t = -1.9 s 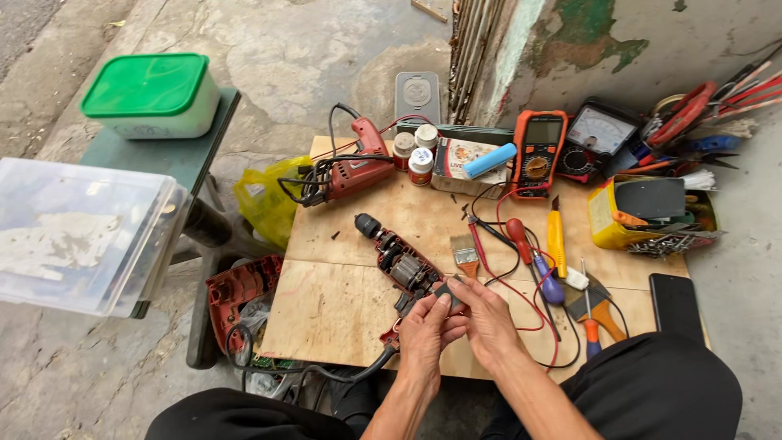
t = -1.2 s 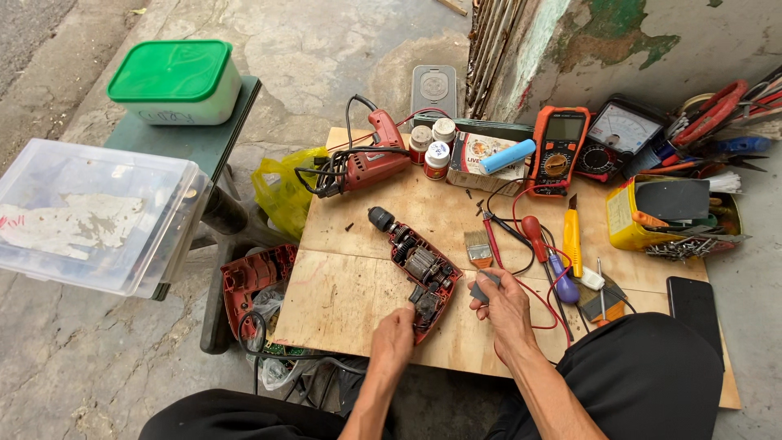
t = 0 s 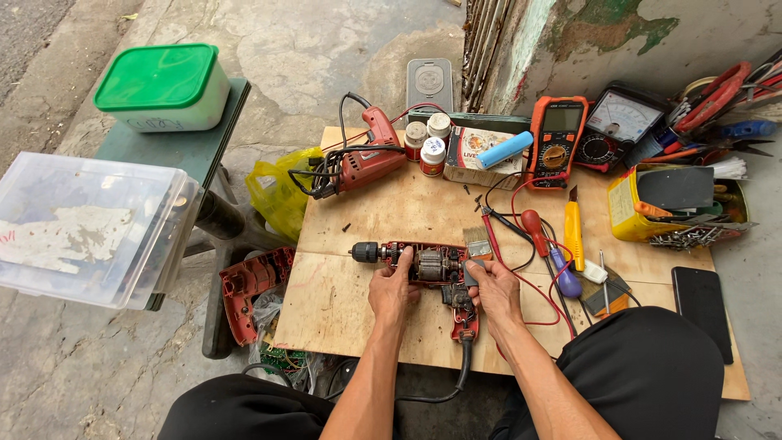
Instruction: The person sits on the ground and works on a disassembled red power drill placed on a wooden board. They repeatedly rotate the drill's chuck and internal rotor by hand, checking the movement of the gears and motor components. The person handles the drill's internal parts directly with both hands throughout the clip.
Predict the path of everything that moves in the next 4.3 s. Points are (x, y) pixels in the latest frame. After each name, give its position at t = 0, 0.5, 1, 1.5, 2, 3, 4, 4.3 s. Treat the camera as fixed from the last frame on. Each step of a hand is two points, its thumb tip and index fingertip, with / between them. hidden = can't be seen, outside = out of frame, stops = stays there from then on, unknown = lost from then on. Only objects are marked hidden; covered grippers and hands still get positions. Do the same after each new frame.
small folded piece of gray sandpaper: (473, 273) (471, 273) (472, 274) (472, 274) (473, 274) (468, 272) (459, 275) (457, 277)
left hand: (407, 253)/(392, 273) (411, 268)/(397, 273) (410, 268)/(398, 271) (411, 259)/(400, 270) (404, 251)/(390, 272) (407, 249)/(397, 276) (414, 248)/(392, 279) (412, 258)/(402, 278)

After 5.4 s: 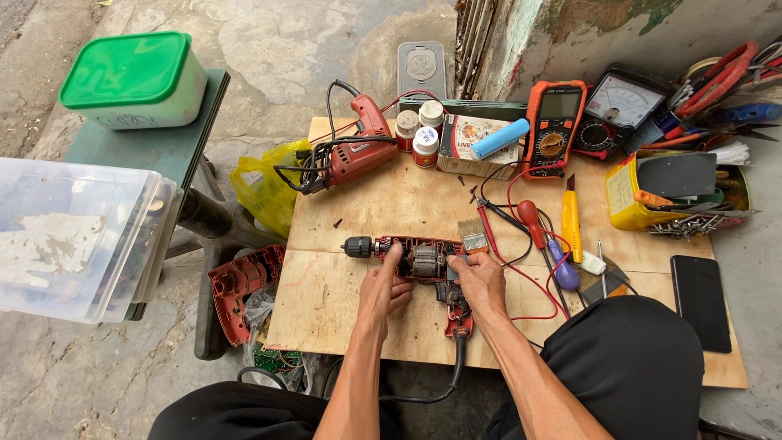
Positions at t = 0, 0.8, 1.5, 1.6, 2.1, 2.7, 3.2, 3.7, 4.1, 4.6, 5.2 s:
left hand: (397, 245)/(393, 270) (406, 263)/(398, 270) (404, 265)/(389, 273) (411, 264)/(393, 273) (412, 265)/(392, 270) (400, 240)/(387, 269) (402, 239)/(381, 268) (405, 245)/(389, 267) (395, 245)/(380, 268) (400, 250)/(384, 269) (407, 263)/(391, 274)

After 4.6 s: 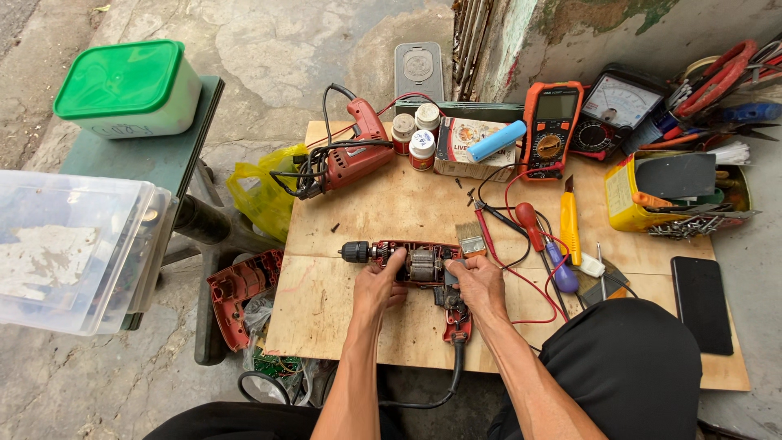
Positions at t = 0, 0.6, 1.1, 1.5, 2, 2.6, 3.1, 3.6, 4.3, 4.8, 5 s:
left hand: (400, 253)/(383, 272) (406, 266)/(391, 277) (401, 251)/(390, 275) (405, 268)/(389, 276) (400, 259)/(388, 277) (407, 240)/(376, 272) (407, 246)/(387, 272) (402, 252)/(383, 268) (398, 249)/(392, 269) stops

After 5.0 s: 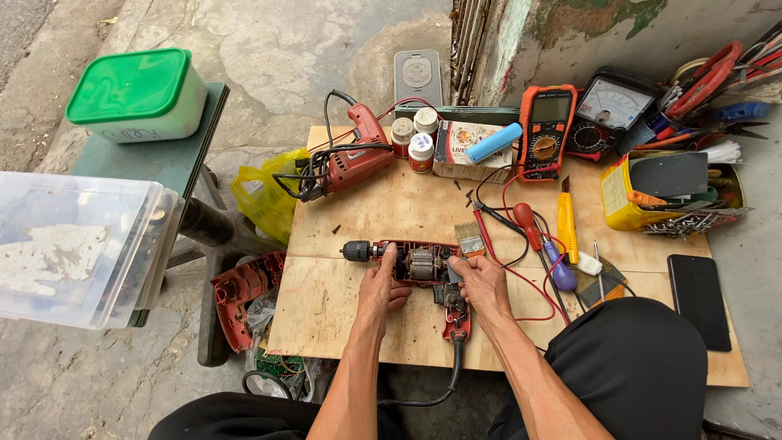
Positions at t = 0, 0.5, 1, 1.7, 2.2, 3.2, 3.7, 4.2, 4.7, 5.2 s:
left hand: (394, 244)/(393, 268) (403, 257)/(390, 274) (403, 250)/(387, 271) (401, 252)/(384, 270) (407, 268)/(395, 275) (404, 276)/(393, 288) (336, 253)/(335, 229) (353, 260)/(360, 239) (354, 276)/(354, 257) (361, 287)/(360, 261)

